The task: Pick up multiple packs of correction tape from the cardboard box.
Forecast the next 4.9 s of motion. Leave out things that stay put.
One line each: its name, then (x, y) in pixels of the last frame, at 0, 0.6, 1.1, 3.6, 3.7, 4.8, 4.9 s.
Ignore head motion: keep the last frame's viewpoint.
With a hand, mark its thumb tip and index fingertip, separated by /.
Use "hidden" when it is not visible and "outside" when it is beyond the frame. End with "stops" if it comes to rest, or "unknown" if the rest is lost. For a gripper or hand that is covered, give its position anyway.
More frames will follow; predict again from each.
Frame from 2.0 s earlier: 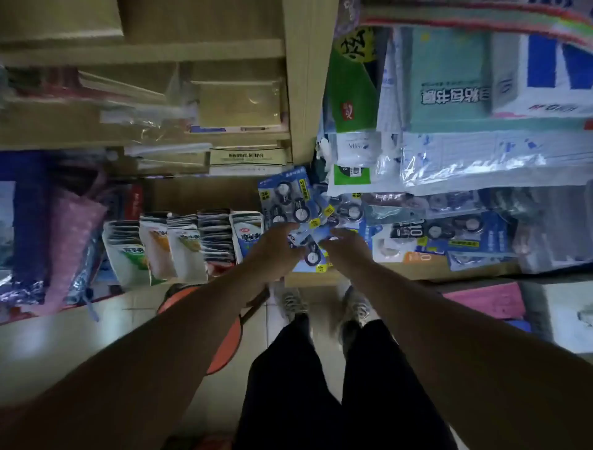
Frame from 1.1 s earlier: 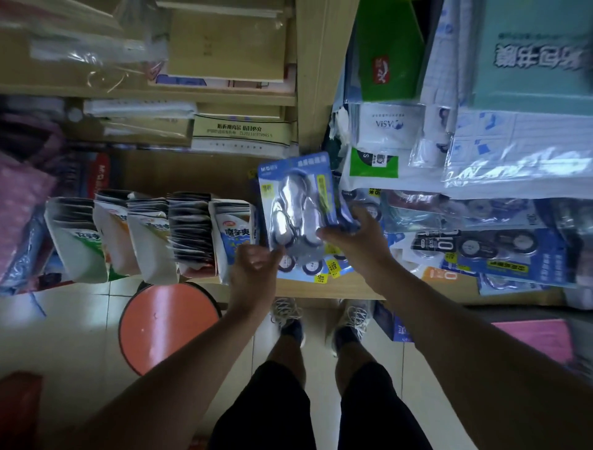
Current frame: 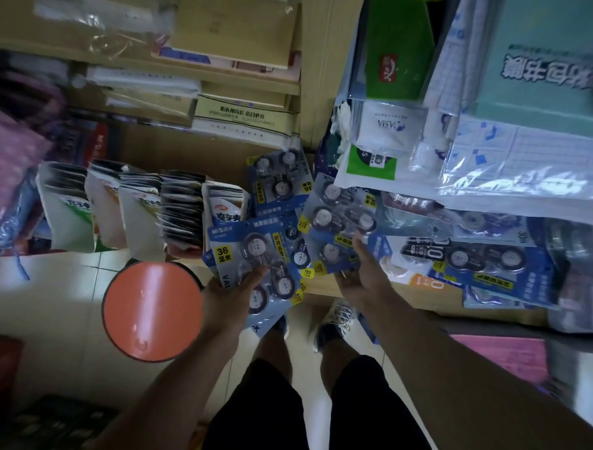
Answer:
blue correction tape value pack: (339, 218) (325, 404) (202, 329) hidden hidden hidden hidden
blue correction tape value pack: (256, 267) (248, 238) hidden hidden hidden hidden hidden
left hand: (267, 268)/(249, 259) (271, 258)/(280, 260) (266, 291)/(267, 262) unknown
right hand: (349, 238)/(341, 242) (368, 297)/(369, 279) (289, 251)/(294, 231) unknown

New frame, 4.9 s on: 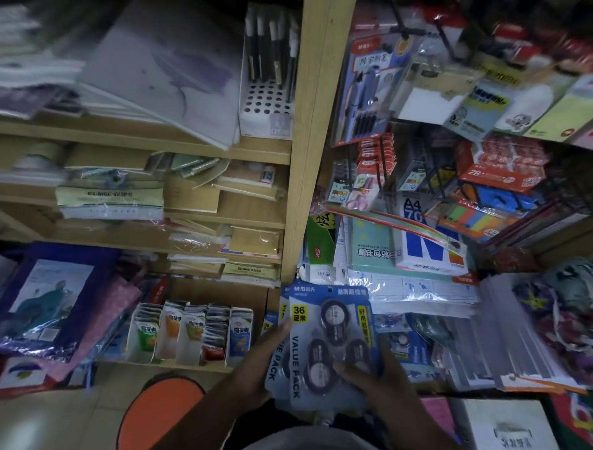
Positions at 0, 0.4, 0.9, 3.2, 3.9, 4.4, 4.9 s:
blue correction tape value pack: (331, 345) (357, 273) (441, 254) hidden outside hidden hidden
blue correction tape value pack: hidden (309, 267) (370, 248) hidden hidden hidden hidden
left hand: (296, 314)/(314, 323) (326, 282)/(313, 248) (396, 253)/(377, 224) unknown
right hand: (327, 371)/(346, 335) (366, 287)/(371, 267) (454, 270)/(454, 242) unknown

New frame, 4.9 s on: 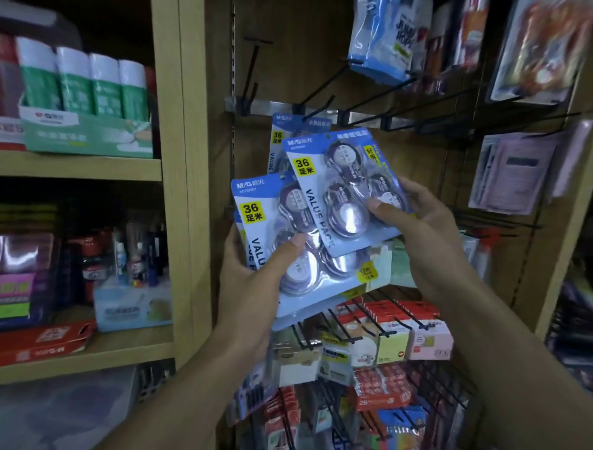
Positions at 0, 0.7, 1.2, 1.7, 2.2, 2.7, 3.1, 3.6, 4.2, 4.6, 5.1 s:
blue correction tape value pack: (347, 190) (345, 144) (317, 151) (309, 152) (298, 143) (298, 143) (298, 143) (298, 143) hidden hidden hidden
blue correction tape value pack: (295, 246) (338, 240) (346, 239) (340, 230) (351, 212) (359, 173) (365, 140) (370, 147) (321, 149) (320, 143) (320, 143)
blue correction tape value pack: hidden hidden hidden hidden hidden (292, 249) (291, 245) (272, 243) (285, 233) (291, 233) (299, 221)
blue correction tape value pack: hidden hidden hidden hidden hidden hidden hidden (226, 170) (235, 156) (248, 161) (250, 159)
blue correction tape value pack: hidden hidden hidden hidden hidden (227, 226) (217, 230) (193, 231) (206, 215) (218, 216) (226, 215)
left hand: (305, 242)/(272, 210) (289, 248)/(264, 215) (295, 244)/(260, 214) (293, 241)/(261, 214) (310, 210)/(269, 196) (290, 231)/(255, 210) (283, 241)/(247, 217) (273, 245)/(212, 215) (277, 232)/(230, 206) (288, 230)/(237, 203) (290, 221)/(251, 206)
right hand: (375, 202)/(386, 173) (357, 157)/(370, 137) (324, 167)/(337, 148) (323, 161)/(332, 140) (327, 228)/(339, 171) (346, 190)/(363, 157) (352, 162)/(371, 140) (355, 161)/(374, 140) (313, 162)/(330, 139) (323, 171)/(334, 144) (317, 254)/(330, 186)

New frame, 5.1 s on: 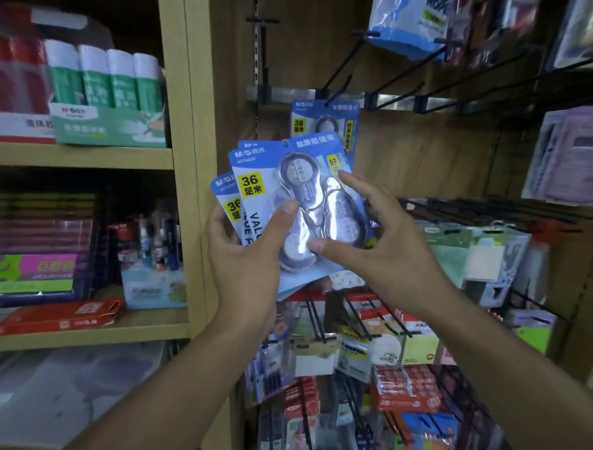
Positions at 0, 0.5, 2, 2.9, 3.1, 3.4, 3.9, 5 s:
blue correction tape value pack: (302, 210) (304, 211) (334, 134) (323, 126) stops
blue correction tape value pack: (252, 145) (242, 159) (293, 238) (300, 224) (298, 214) (303, 214) (296, 217) (352, 131)
blue correction tape value pack: (229, 202) (223, 215) (219, 222) (227, 209) (226, 205) (231, 208) (229, 219) (280, 229)
left hand: (292, 209)/(256, 194) (290, 219)/(255, 203) (287, 243)/(254, 220) (293, 232)/(265, 209) (294, 226)/(260, 202) (298, 226)/(257, 200) (273, 216)/(243, 200) (267, 214)/(251, 197)
right hand: (317, 244)/(337, 172) (332, 220)/(345, 174) (338, 150)/(357, 119) (355, 154)/(379, 119) (308, 258)/(348, 190) (313, 249)/(340, 199) (316, 244)/(332, 195) (362, 148)/(380, 121)

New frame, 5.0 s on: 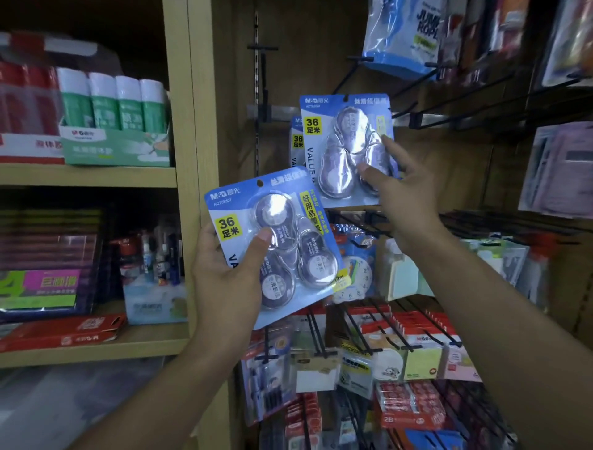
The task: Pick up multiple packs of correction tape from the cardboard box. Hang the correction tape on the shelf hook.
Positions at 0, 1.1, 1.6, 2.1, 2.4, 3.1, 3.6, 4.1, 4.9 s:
blue correction tape value pack: (348, 150) (329, 126) (329, 126) hidden hidden hidden hidden hidden hidden
blue correction tape value pack: (280, 246) (307, 219) (333, 197) (345, 154) (336, 156) (329, 158) (329, 179) hidden hidden
left hand: (268, 231)/(252, 214) (293, 201)/(279, 187) (322, 188)/(301, 172) (335, 195)/(313, 150) (333, 201)/(315, 159) (330, 211)/(304, 162) (314, 240)/(301, 201) outside outside
right hand: (359, 165)/(376, 139) (360, 155)/(357, 153) (345, 226)/(367, 165) (351, 170)/(375, 139) (337, 178)/(356, 139) (335, 183)/(350, 141) (342, 227)/(336, 212) outside outside

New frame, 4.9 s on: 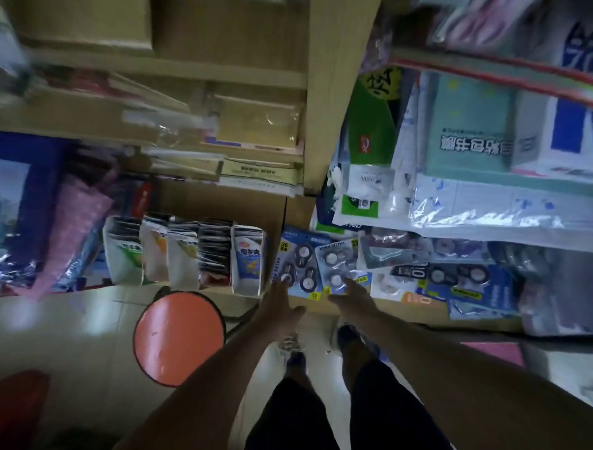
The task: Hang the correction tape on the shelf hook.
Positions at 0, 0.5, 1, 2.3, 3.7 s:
blue correction tape value pack: (298, 264) (298, 264) (290, 253) (284, 271) hidden
blue correction tape value pack: (340, 265) (340, 265) (322, 270) (310, 280) (274, 372)
bunch of pink and assorted correction tape packs: (391, 247) (391, 247) (391, 247) (378, 246) outside
left hand: (306, 305)/(288, 273) (304, 285)/(279, 258) (301, 265)/(287, 267) (316, 285)/(296, 272) (291, 404)/(290, 360)
right hand: (329, 294)/(343, 278) (337, 276)/(331, 283) (328, 292)/(329, 291) (364, 250)/(365, 257) outside

